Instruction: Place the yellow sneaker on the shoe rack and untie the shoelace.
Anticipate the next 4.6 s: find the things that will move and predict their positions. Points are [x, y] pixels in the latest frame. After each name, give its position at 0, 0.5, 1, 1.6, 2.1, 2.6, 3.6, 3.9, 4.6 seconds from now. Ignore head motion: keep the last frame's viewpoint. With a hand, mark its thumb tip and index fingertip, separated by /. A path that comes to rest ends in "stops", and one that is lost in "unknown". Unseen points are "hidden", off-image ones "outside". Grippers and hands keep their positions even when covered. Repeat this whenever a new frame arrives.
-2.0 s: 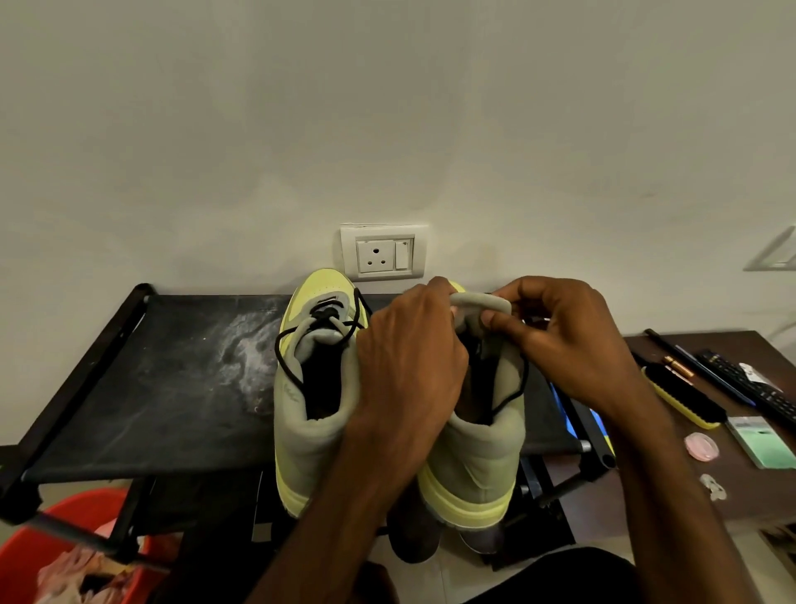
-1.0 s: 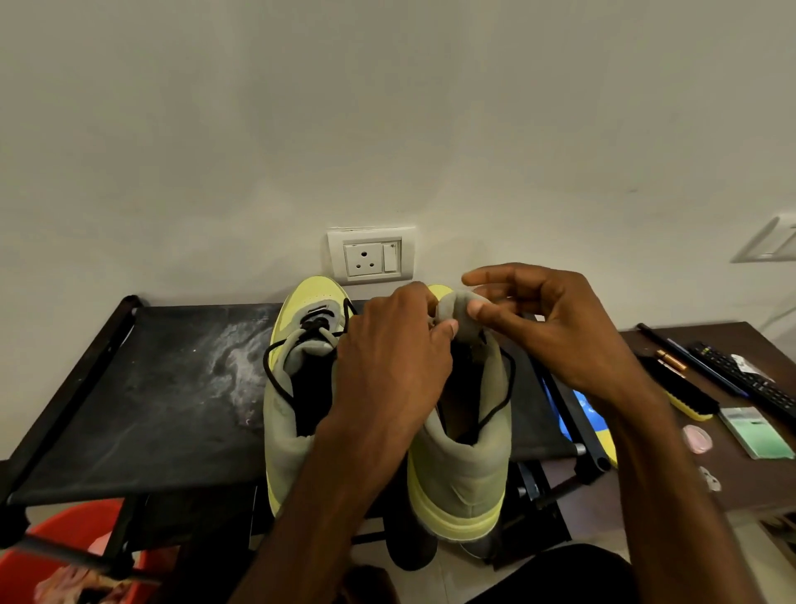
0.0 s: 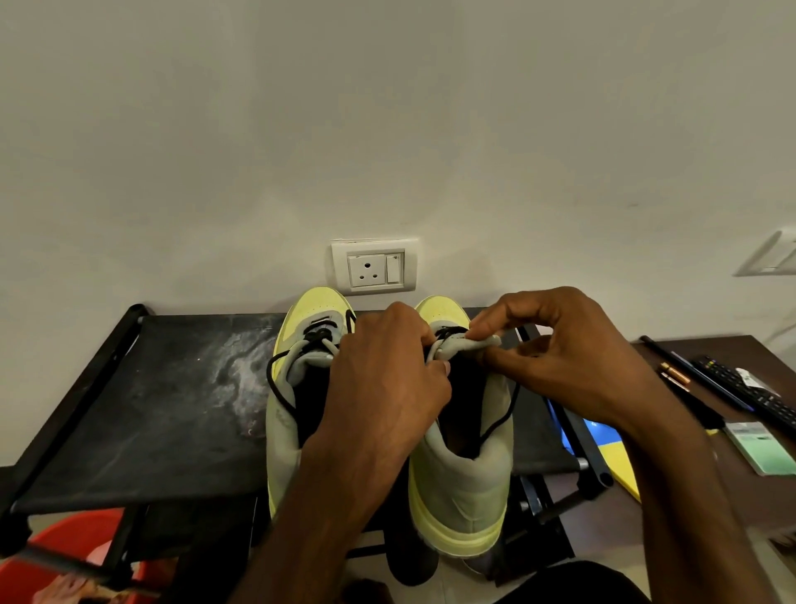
black shoelace: [507, 408] [509, 405] [515, 393] [569, 324] [653, 111] outside outside outside [598, 49]
left hand: [451, 349]/[438, 335] [453, 371]/[429, 360] [413, 310]/[421, 343] [425, 148]/[444, 191] outside outside outside outside outside
right hand: [483, 350]/[472, 339] [503, 357]/[485, 326] [519, 342]/[509, 368] [599, 200]/[574, 234] outside outside outside outside [622, 94]/[500, 170]

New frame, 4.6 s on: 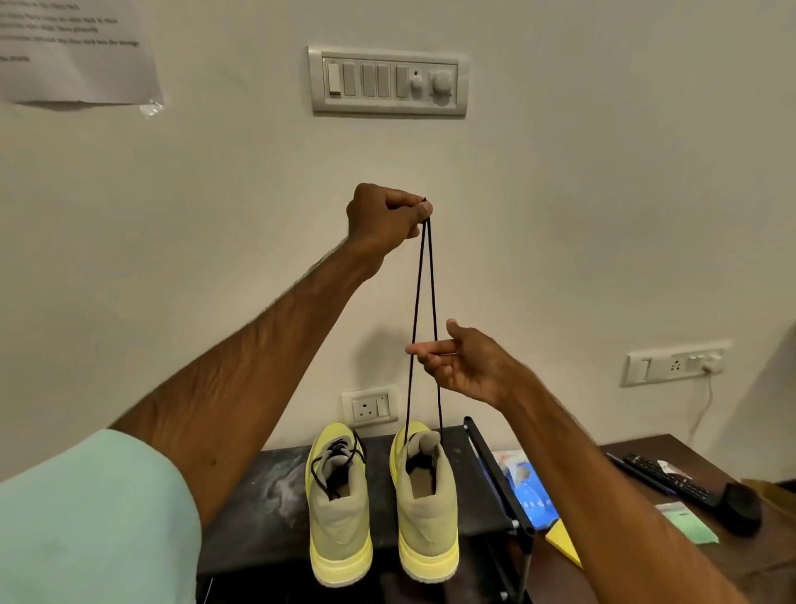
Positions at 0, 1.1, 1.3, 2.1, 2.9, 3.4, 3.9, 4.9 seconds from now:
black shoelace: [425, 324] [423, 391] [435, 398] [430, 415] [432, 416] [430, 416] [416, 445] [424, 452]
left hand: [427, 209]/[421, 207] [374, 352]/[369, 351] [412, 415]/[409, 415] [429, 466]/[417, 453] [436, 395]/[432, 390] [432, 403]/[438, 402] [417, 444]/[412, 471] [407, 469]/[412, 459]
right hand: [451, 324]/[412, 354] [432, 367]/[443, 360] [436, 362]/[440, 357] [441, 397]/[444, 391] [426, 381]/[428, 370] [432, 408]/[424, 427] [424, 438]/[428, 447] [437, 470]/[440, 469]

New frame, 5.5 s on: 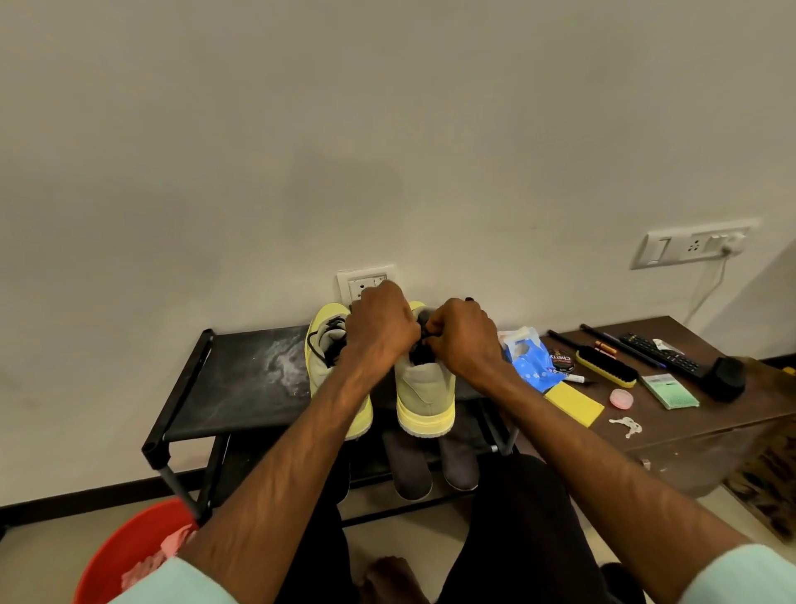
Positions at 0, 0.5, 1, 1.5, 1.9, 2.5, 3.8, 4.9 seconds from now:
yellow and grey sneaker: [424, 377] [425, 379] [426, 378] [426, 379] [426, 378] [428, 374] [431, 370] [442, 345]
yellow and grey sneaker: [332, 367] [332, 367] [332, 367] [332, 367] [332, 367] [332, 367] [332, 367] [292, 374]
black shoelace: [423, 328] [417, 330] [420, 331] [428, 329] [429, 333] [425, 339] [433, 336] [449, 314]
left hand: [410, 325]/[406, 320] [421, 327]/[409, 317] [399, 326]/[405, 341] [430, 320]/[424, 325] [417, 331]/[416, 325] [421, 338]/[390, 303] [419, 341]/[402, 331] [326, 344]/[302, 344]
right hand: [433, 340]/[436, 344] [423, 337]/[427, 344] [427, 334]/[435, 348] [414, 341]/[428, 337] [431, 336]/[429, 335] [421, 323]/[438, 324] [442, 335]/[449, 349] [337, 339]/[355, 345]

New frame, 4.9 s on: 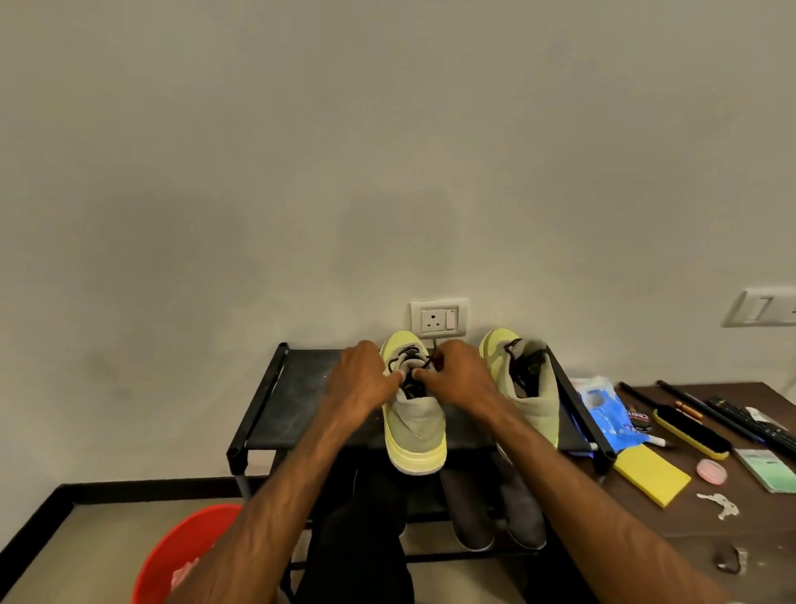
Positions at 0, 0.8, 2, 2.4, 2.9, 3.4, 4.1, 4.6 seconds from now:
yellow and grey sneaker: [413, 405] [424, 409] [430, 419] stops
left hand: [406, 372]/[380, 369] [382, 367]/[382, 376] [408, 371]/[412, 364] [421, 364]/[410, 348] [414, 366]/[408, 350] [405, 350]/[417, 362] [411, 360]/[412, 357] [413, 362]/[415, 359]
right hand: [415, 368]/[434, 377] [460, 334]/[459, 338] [437, 372]/[430, 366] [425, 363]/[426, 354] [433, 368]/[429, 348] [440, 349]/[435, 371] [434, 353]/[430, 355] [440, 350]/[427, 352]

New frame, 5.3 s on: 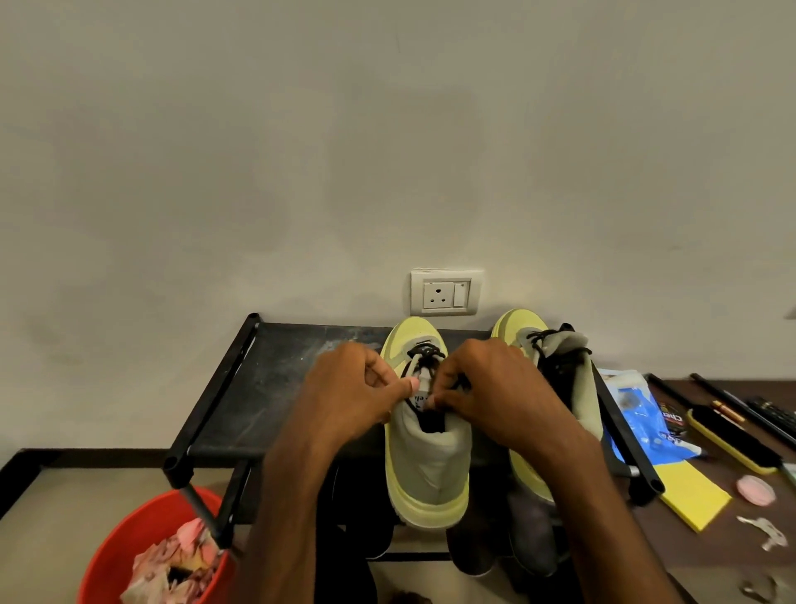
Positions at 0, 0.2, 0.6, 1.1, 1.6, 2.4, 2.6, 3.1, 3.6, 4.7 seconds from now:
yellow and grey sneaker: [427, 425] [426, 425] [425, 424] [425, 424] [425, 431] [422, 431] [422, 429] [423, 429] [424, 431] [432, 452]
black shoelace: [424, 361] [422, 362] [422, 356] [417, 344] [408, 351] [411, 352] [411, 352] [411, 352] [411, 352] [472, 262]
left hand: [421, 379]/[399, 388] [411, 377]/[401, 385] [359, 304]/[361, 294] [369, 328]/[366, 309] [423, 381]/[408, 360] [418, 388]/[413, 364] [416, 383]/[404, 365] [424, 354]/[417, 347] [420, 344]/[406, 333] [381, 178]/[400, 183]
right hand: [424, 396]/[433, 395] [443, 351]/[444, 355] [500, 304]/[473, 298] [446, 353]/[448, 327] [423, 397]/[430, 367] [452, 347]/[445, 355] [438, 332]/[436, 335] [437, 357]/[440, 352] [435, 345]/[442, 335] [515, 132]/[499, 196]

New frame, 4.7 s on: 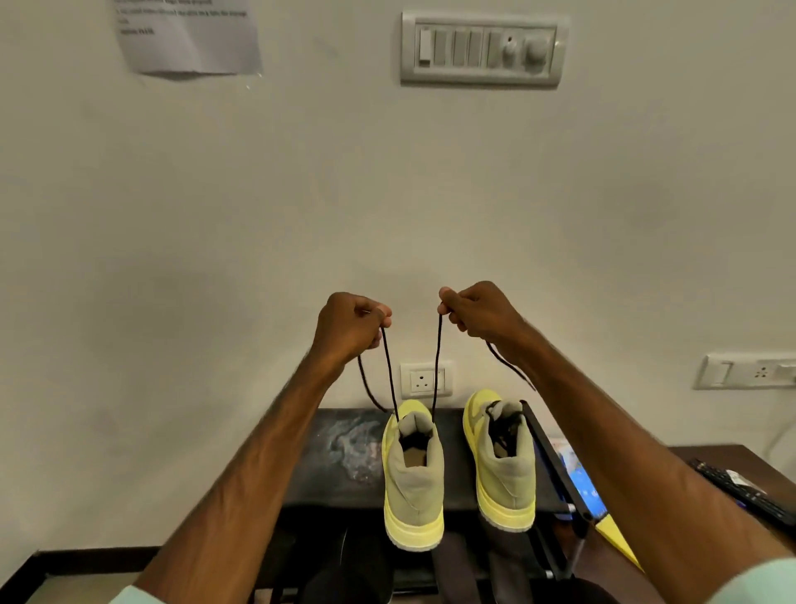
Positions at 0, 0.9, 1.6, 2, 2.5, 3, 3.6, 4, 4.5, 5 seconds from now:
black shoelace: [429, 355] [418, 306] [417, 292] [420, 289] [419, 294] [417, 302] [420, 353] [432, 357] [425, 359] [425, 369]
left hand: [378, 312]/[388, 314] [403, 196]/[406, 204] [416, 182]/[407, 173] [432, 180]/[426, 176] [410, 174]/[405, 179] [347, 212]/[340, 225] [409, 396]/[405, 408] [407, 367]/[391, 350] [437, 363]/[438, 364] [421, 373]/[415, 368]
right hand: [445, 288]/[442, 318] [426, 217]/[430, 210] [423, 195]/[421, 198] [435, 190]/[425, 195] [414, 311]/[403, 326] [423, 313]/[416, 323] [423, 311]/[417, 312] [425, 314]/[416, 313] [427, 316]/[418, 311] [449, 350]/[455, 339]

